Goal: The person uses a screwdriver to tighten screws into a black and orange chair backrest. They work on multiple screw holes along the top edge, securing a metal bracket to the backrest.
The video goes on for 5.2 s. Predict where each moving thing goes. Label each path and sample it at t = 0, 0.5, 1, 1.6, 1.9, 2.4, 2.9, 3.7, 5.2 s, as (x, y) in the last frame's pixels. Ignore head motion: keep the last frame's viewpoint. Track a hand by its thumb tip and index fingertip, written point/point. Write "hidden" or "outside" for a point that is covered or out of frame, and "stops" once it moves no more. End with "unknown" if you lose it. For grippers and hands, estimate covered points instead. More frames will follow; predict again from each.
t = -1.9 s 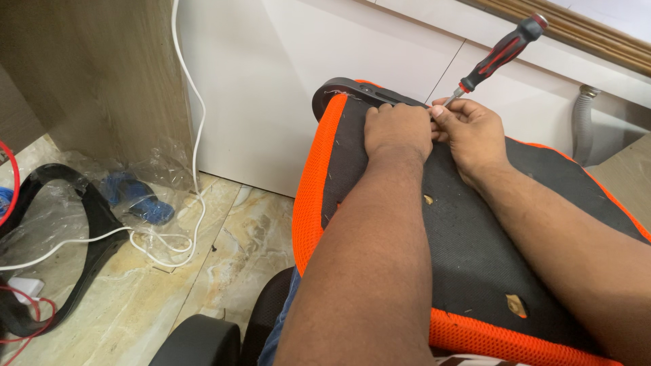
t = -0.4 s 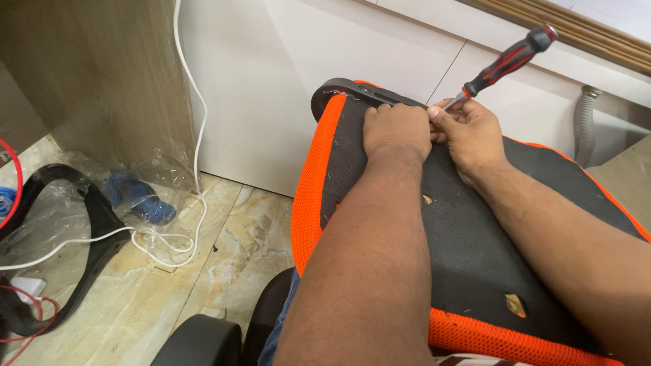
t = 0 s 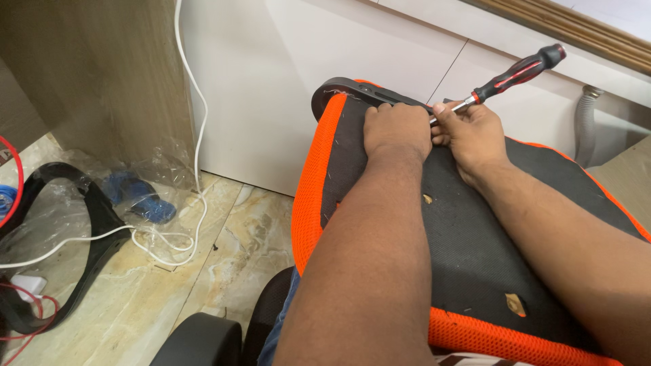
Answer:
red and black screwdriver: (500, 83) (499, 96) (549, 112) (497, 115) (445, 117) (436, 125) (424, 146) (398, 142) (398, 150)
curved black bracket: (371, 94) (338, 122) stops
left hand: (420, 136)/(412, 142) (426, 153)/(421, 131) (503, 174)/(507, 153) (481, 152)/(485, 125) (455, 152)/(446, 96) (451, 158)/(453, 127) (451, 157)/(451, 142) (421, 148)/(419, 152) (468, 186)/(456, 171)
right hand: (438, 106)/(439, 109) (482, 135)/(471, 130) (527, 141)/(524, 138) (491, 136)/(497, 146) (457, 142)/(467, 147) (459, 143)/(466, 153) (460, 151)/(473, 168) (504, 135)/(500, 138) (476, 137)/(467, 141)

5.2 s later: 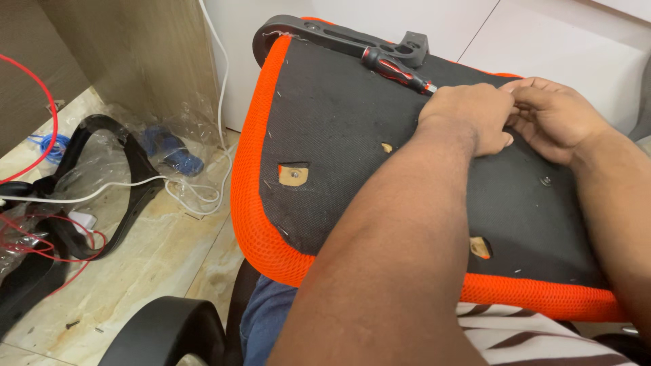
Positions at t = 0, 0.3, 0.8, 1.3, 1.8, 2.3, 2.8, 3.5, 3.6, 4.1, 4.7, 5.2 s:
red and black screwdriver: (412, 80) (412, 80) (412, 80) (495, 111) (503, 103) (506, 105) (503, 100) (564, 54) (572, 57) (567, 58) stops
black and orange chair backrest: (419, 168) (419, 168) (419, 168) (419, 168) (502, 183) (504, 173) (503, 172) (513, 174) (510, 176) (500, 177) (498, 175) (488, 177)
curved black bracket: (341, 39) (341, 39) (341, 39) (341, 39) (455, 60) (465, 51) (462, 50) (467, 51) (465, 51) (454, 54) (452, 51) (439, 57)
left hand: (495, 139)/(484, 124) (484, 133)/(487, 125) (489, 135)/(494, 131) (475, 95)/(474, 88) (498, 113)/(482, 103) (489, 107)/(488, 105) (486, 103)/(483, 107) (472, 114)/(482, 110) (477, 107)/(483, 103) (471, 115)/(467, 91) (470, 125)/(462, 111) (459, 122)/(458, 118)
right hand: (513, 89)/(503, 94) (513, 96)/(502, 104) (523, 88)/(514, 93) (567, 85)/(569, 85) (508, 118)/(504, 110) (479, 141)/(485, 142) (514, 117)/(513, 111) (554, 84)/(541, 82) (533, 89)/(530, 87) (519, 97)/(519, 88) stops

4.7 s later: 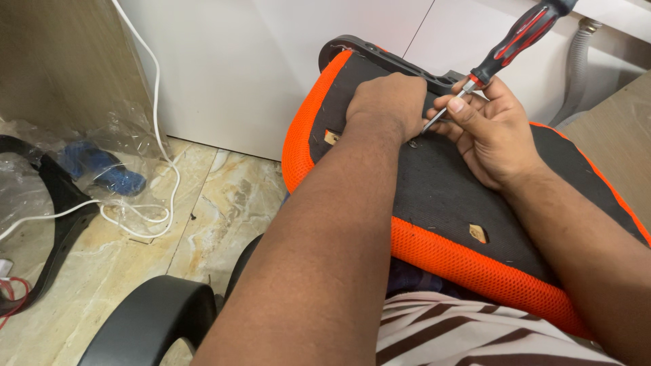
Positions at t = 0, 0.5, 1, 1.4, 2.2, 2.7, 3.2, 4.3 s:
red and black screwdriver: (496, 61) (496, 59) (497, 59) (484, 60) (476, 61) (469, 58) stops
curved black bracket: (389, 60) (382, 64) (388, 69) (389, 69) (383, 70) (378, 68) (374, 62) (369, 62)
left hand: (418, 126)/(408, 113) (407, 123)/(406, 119) (408, 119)/(410, 111) (404, 121)/(407, 114) (396, 123)/(395, 116) (394, 113)/(395, 103) (394, 97)/(399, 92) (395, 95)/(395, 93)
right hand: (455, 98)/(456, 86) (454, 97)/(459, 83) (452, 100)/(453, 92) (443, 107)/(434, 104) (429, 112)/(425, 111) (416, 112)/(422, 113) (417, 111)/(423, 113) (423, 110)/(412, 110)

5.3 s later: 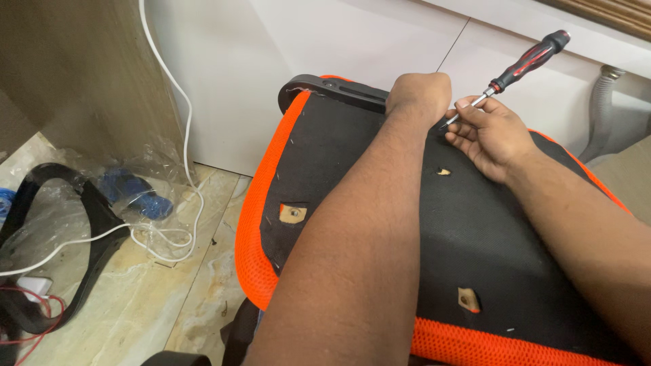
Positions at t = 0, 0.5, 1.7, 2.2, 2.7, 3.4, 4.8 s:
red and black screwdriver: (511, 75) (479, 58) (471, 60) (475, 56) (474, 58) (475, 59) (494, 31)
black and orange chair backrest: (427, 219) (416, 222) (415, 222) (415, 219) (414, 221) (416, 222) (431, 243)
curved black bracket: (358, 96) (332, 81) (325, 83) (327, 79) (326, 79) (326, 79) (345, 101)
left hand: (436, 87)/(437, 100) (435, 79)/(440, 69) (403, 75)/(408, 56) (402, 76)/(415, 66) (401, 73)/(405, 65) (400, 67)/(399, 61) (425, 123)/(419, 105)
right hand: (463, 101)/(458, 104) (463, 89)/(457, 88) (459, 92)/(454, 90) (462, 88)/(458, 89) (462, 89)/(456, 92) (462, 90)/(458, 92) (452, 63)/(444, 61)

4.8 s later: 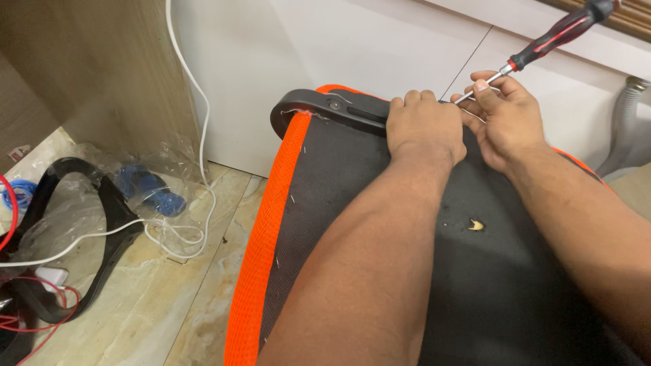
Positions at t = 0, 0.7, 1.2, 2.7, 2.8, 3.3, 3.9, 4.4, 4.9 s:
red and black screwdriver: (531, 53) (528, 62) (514, 55) (516, 55) (515, 53) (531, 53) (536, 57) (533, 55) (526, 54)
curved black bracket: (366, 115) (369, 109) (372, 107) (371, 105) (371, 104) (372, 102) (374, 97) stops
left hand: (449, 143)/(443, 124) (452, 138)/(444, 120) (455, 138)/(447, 116) (452, 131)/(441, 123) (452, 131)/(440, 123) (453, 130)/(442, 123) (457, 128)/(450, 113) (460, 132)/(443, 127) (459, 130)/(444, 125)
right hand: (482, 83)/(474, 79) (484, 87)/(481, 84) (474, 89)/(468, 82) (464, 91)/(474, 86) (466, 91)/(471, 80) (481, 83)/(476, 77) stops

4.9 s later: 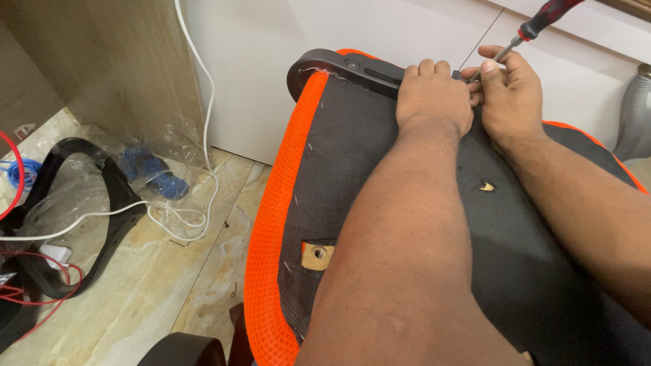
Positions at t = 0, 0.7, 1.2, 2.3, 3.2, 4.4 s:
red and black screwdriver: (530, 29) (529, 29) (525, 28) (537, 35) (545, 42) (564, 63)
left hand: (462, 107)/(447, 103) (458, 106)/(447, 102) (459, 106)/(447, 104) (458, 105)/(450, 95) (463, 107)/(450, 101) (470, 97)/(458, 87)
right hand: (487, 63)/(479, 54) (478, 68)/(482, 63) (479, 68)/(481, 63) (475, 67)/(485, 71) (482, 69)/(479, 69) (505, 67)/(493, 74)

